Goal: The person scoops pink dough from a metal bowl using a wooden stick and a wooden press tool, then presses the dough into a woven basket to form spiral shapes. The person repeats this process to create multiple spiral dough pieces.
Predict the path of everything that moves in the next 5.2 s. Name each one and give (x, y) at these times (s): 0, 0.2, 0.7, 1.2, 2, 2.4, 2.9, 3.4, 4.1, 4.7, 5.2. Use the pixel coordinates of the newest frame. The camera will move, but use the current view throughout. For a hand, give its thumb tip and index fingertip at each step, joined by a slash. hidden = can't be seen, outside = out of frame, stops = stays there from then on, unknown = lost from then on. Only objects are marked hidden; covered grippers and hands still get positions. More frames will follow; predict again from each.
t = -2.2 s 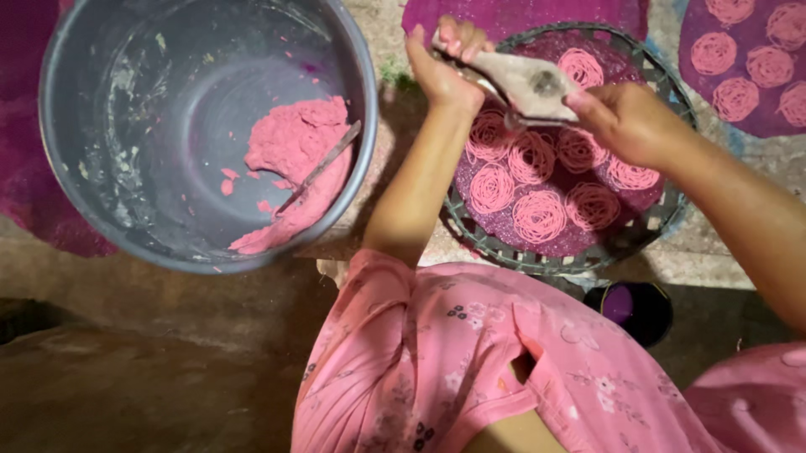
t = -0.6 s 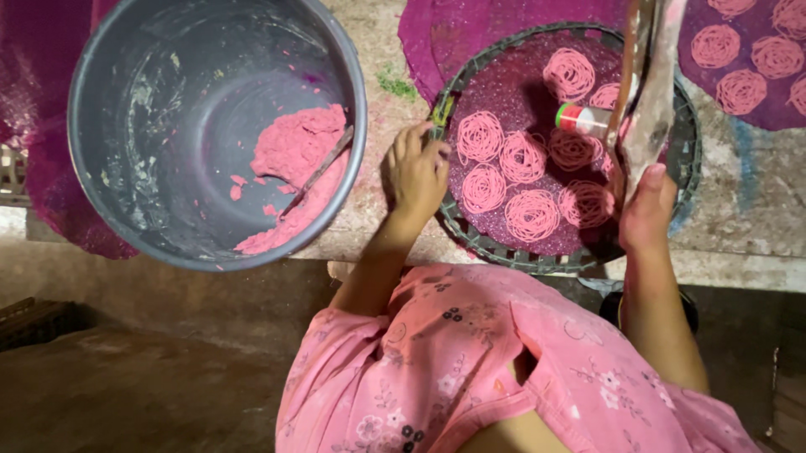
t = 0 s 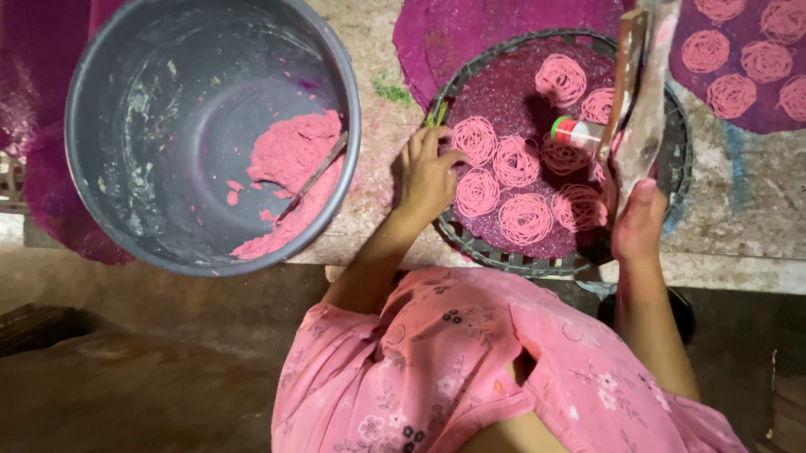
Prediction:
wooden dough press: (627, 126) (529, 143) (304, 310) (283, 201) (216, 192) (230, 189) (215, 188) (191, 164) (190, 166) (254, 144) (204, 143)
wooden stick: (314, 177) (314, 177) (314, 177) hidden hidden hidden hidden hidden (340, 208) (261, 132) (238, 159)
scoop of pink dough: hidden hidden hidden hidden hidden hidden hidden (327, 219) (311, 226) (249, 153) (198, 161)
left hand: (452, 165)/(466, 158) (470, 193)/(478, 146) (322, 302)/(317, 289) (245, 239)/(260, 229) (243, 200)/(218, 193) (258, 194)/(233, 185) (243, 193)/(218, 185) (204, 177)/(194, 176) (207, 171)/(180, 162) (279, 159)/(259, 133) (229, 154)/(182, 134)
right hand: (652, 183)/(608, 174) (546, 211)/(555, 180) (376, 294)/(384, 257) (343, 118)/(328, 117) (345, 156)/(342, 149) (398, 172)/(402, 167) (340, 221)/(341, 206) (356, 177)/(328, 168) (372, 198)/(343, 201) (323, 115)/(314, 113) (291, 166)/(252, 145)

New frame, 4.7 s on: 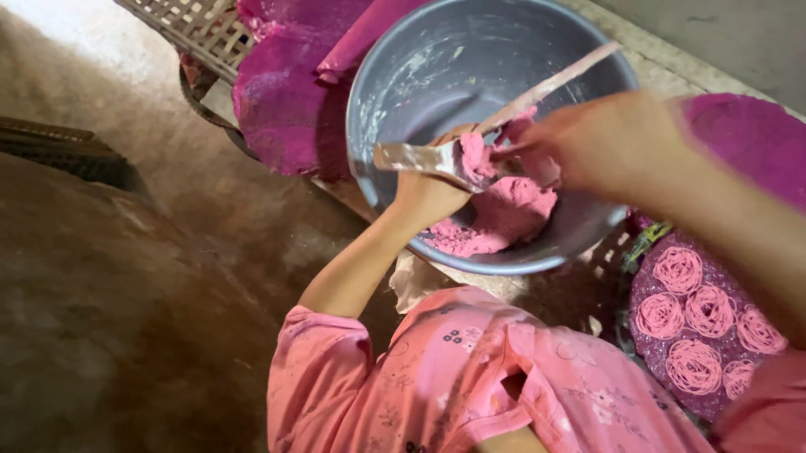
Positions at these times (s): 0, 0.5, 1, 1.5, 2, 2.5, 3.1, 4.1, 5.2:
wooden dough press: (476, 148) (439, 122) (444, 111) (473, 161) (468, 159) (479, 136) (675, 289) outside (720, 311)
wooden stick: (514, 150) (484, 159) (488, 178) (494, 188) (501, 198) (508, 209) stops
woven basket with purple liner: (724, 321) (724, 321) (724, 321) (724, 321) (724, 321) (724, 321) (724, 321) (668, 306) (739, 312)
scoop of pink dough: (476, 156) (437, 136) (446, 133) (470, 177) hidden hidden hidden hidden hidden
left hand: (488, 173)/(488, 143) (448, 143)/(431, 105) (457, 135)/(425, 71) (476, 192)/(481, 139) (471, 182)/(475, 145) (452, 187)/(458, 152) (592, 305)/(611, 264) (655, 203)/(667, 198) (689, 187)/(708, 208)
right hand: (570, 168)/(556, 160) (508, 189)/(495, 154) (505, 195)/(500, 167) (520, 189)/(515, 178) (503, 191)/(499, 177) (566, 153)/(563, 115) (770, 319)/outside outside/(794, 408) (759, 373)/(703, 397)

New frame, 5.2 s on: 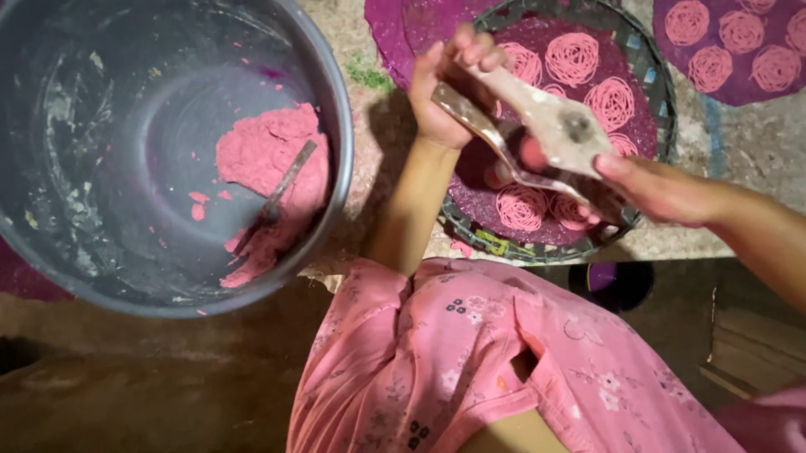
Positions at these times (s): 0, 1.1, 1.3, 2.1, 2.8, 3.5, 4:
wooden dough press: (544, 132) (518, 126) (548, 121) (583, 108) (716, 174) (665, 201) (658, 206)
left hand: (432, 43)/(460, 54) (405, 35)/(430, 47) (434, 35)/(458, 46) (454, 151)/(468, 125) (286, 129)/(283, 103) (438, 149)/(444, 113) (444, 137)/(448, 102)
right hand: (605, 161)/(586, 202) (569, 156)/(570, 197) (599, 148)/(601, 189) (624, 157)/(585, 167) (733, 248)/(670, 203) (641, 228)/(688, 241) (675, 223)/(707, 219)

